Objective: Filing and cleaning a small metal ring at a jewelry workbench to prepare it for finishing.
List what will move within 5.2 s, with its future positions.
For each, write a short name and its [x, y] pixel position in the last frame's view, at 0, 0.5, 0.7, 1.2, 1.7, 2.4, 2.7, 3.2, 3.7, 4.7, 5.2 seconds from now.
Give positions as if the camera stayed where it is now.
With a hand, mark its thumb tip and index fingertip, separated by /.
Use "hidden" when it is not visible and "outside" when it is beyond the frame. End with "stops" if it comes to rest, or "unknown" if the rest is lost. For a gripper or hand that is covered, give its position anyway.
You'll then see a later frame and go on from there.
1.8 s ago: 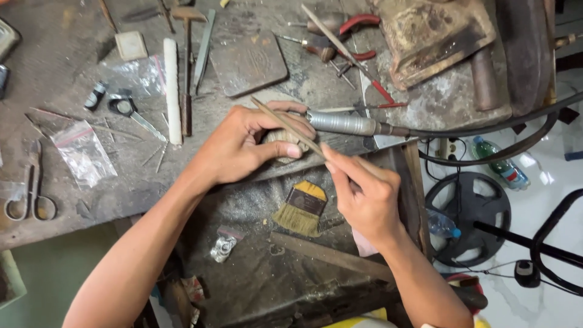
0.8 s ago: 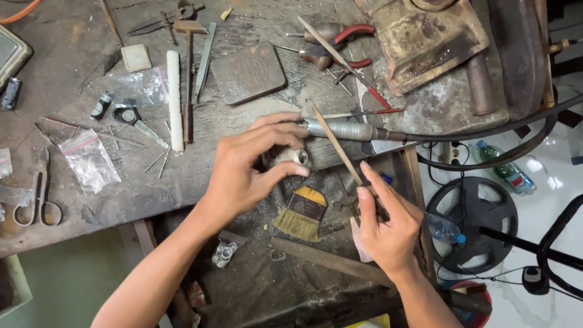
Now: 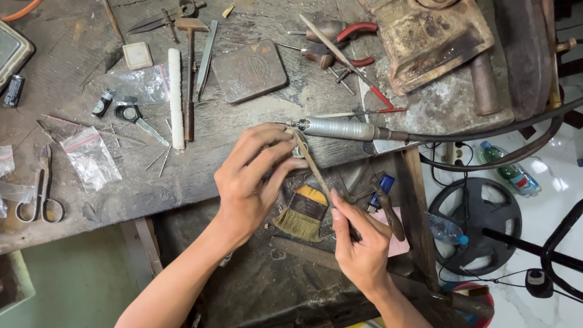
metal hand file with brown handle: [327, 193] [350, 193] [360, 179] [347, 186] [327, 188] [323, 188] [322, 189] [318, 183] [315, 179] [319, 186] [304, 155]
small silver ring: [300, 151] [324, 146] [322, 147] [297, 155] [291, 152] [294, 154] [296, 158] [296, 156] hidden hidden [298, 155]
left hand: [306, 161]/[294, 146] [316, 172]/[306, 148] [327, 156]/[318, 146] [288, 157]/[287, 146] [286, 163]/[266, 142] [297, 162]/[293, 145] [289, 164]/[291, 149] [285, 155]/[288, 150] [289, 155]/[288, 152] [291, 154]/[287, 159] [292, 150]/[295, 156]
right hand: [335, 212]/[334, 195] [345, 209]/[349, 190] [360, 203]/[366, 183] [348, 208]/[353, 188] [333, 209]/[336, 189] [328, 210]/[332, 193] [327, 216]/[330, 200] [321, 207]/[322, 195] [320, 203]/[320, 191] [325, 209]/[325, 199] [317, 179]/[307, 178]

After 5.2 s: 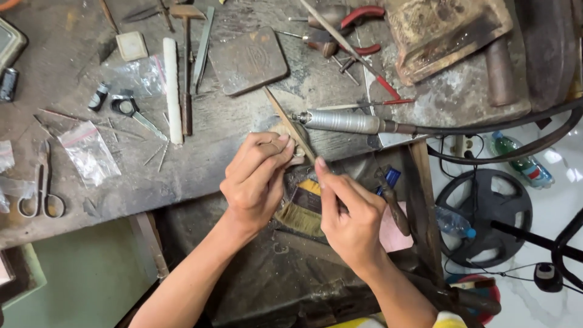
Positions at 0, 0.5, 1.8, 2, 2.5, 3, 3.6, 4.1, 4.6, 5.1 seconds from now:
metal hand file with brown handle: [307, 149] [326, 186] [322, 177] [316, 170] [305, 143] [318, 168] [314, 163] [317, 168] [307, 148] [325, 182]
right hand: [320, 174]/[309, 174] [329, 201]/[322, 202] [324, 194]/[320, 189] [327, 193]/[315, 195] [319, 166]/[308, 167] [328, 188]/[314, 187] [321, 187]/[318, 179] [323, 193]/[323, 179] [321, 177]/[319, 165] [330, 206]/[331, 192]

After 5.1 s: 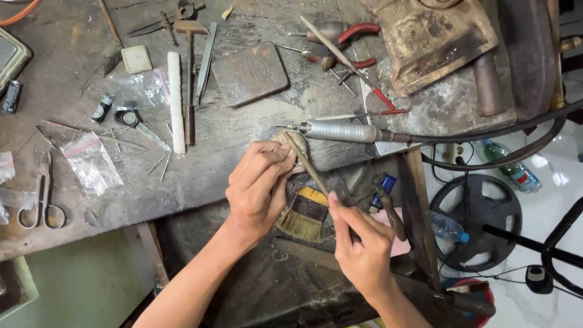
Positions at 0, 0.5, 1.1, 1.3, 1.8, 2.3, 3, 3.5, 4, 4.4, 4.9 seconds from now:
metal hand file with brown handle: [324, 190] [310, 162] [306, 154] [323, 190] [305, 138] [348, 194] [333, 188] [318, 165] [332, 186] [327, 177] [314, 164]
left hand: [294, 159]/[288, 166] [293, 157]/[289, 164] [297, 155]/[296, 164] [297, 156]/[295, 165] [295, 158]/[294, 160] [297, 155]/[312, 142] [302, 169]/[319, 160] [299, 165]/[312, 150] stops
right hand: [329, 212]/[331, 198] [319, 191]/[319, 179] [321, 182]/[311, 182] [331, 210]/[321, 208] [321, 169]/[318, 150] [355, 210]/[355, 193] [340, 205]/[340, 191] [334, 186]/[332, 171] [342, 203]/[342, 187] [336, 194]/[334, 177] [327, 187]/[326, 167]

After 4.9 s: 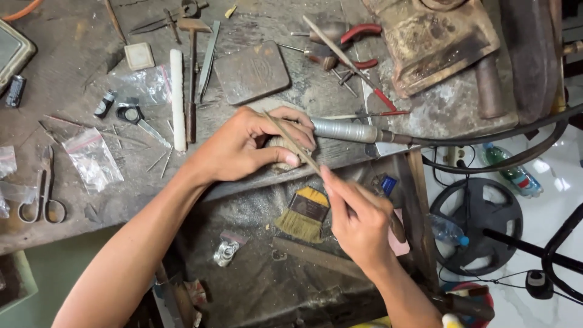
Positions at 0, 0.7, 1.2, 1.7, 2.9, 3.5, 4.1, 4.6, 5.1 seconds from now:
metal hand file with brown handle: [313, 164] [320, 176] [316, 163] [322, 173] [309, 156] [326, 182] [329, 191] [311, 156] [330, 186]
right hand: [327, 187]/[325, 167] [328, 195]/[329, 178] [327, 186]/[326, 170] [331, 193]/[333, 176] [325, 178]/[325, 161] [331, 200]/[332, 186] [337, 209]/[340, 193] [326, 179]/[326, 162] [336, 203]/[339, 186]

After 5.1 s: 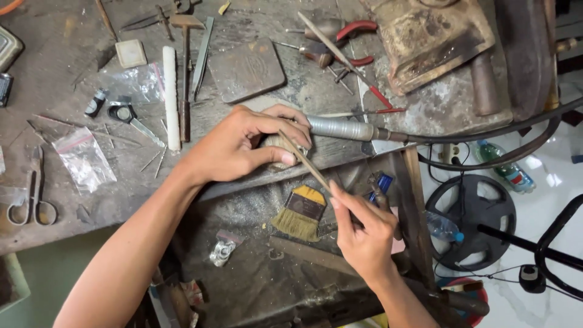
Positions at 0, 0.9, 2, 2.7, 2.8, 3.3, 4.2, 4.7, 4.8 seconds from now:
metal hand file with brown handle: [325, 184] [319, 170] [313, 144] [337, 108] stops
small silver ring: [302, 152] [299, 156] [298, 153] [270, 226] [269, 229] [254, 235] [245, 216] stops
flat brush with yellow handle: [301, 211] [301, 211] [301, 211] [301, 211] [301, 211] [329, 216] [316, 224] [325, 218] [284, 224]
left hand: [298, 160]/[310, 149] [297, 161]/[309, 147] [297, 159]/[310, 147] [280, 241]/[260, 222] [276, 240]/[262, 214] [259, 241]/[251, 225] [255, 222]/[247, 221] [250, 225]/[252, 223] [257, 231]/[256, 227]
right hand: [332, 201]/[335, 184] [330, 191]/[332, 173] [327, 168]/[326, 150] [319, 224]/[323, 213] [300, 238]/[309, 200] [315, 236]/[347, 200] [313, 251]/[340, 230] [327, 239]/[348, 219] [289, 245]/[291, 221]

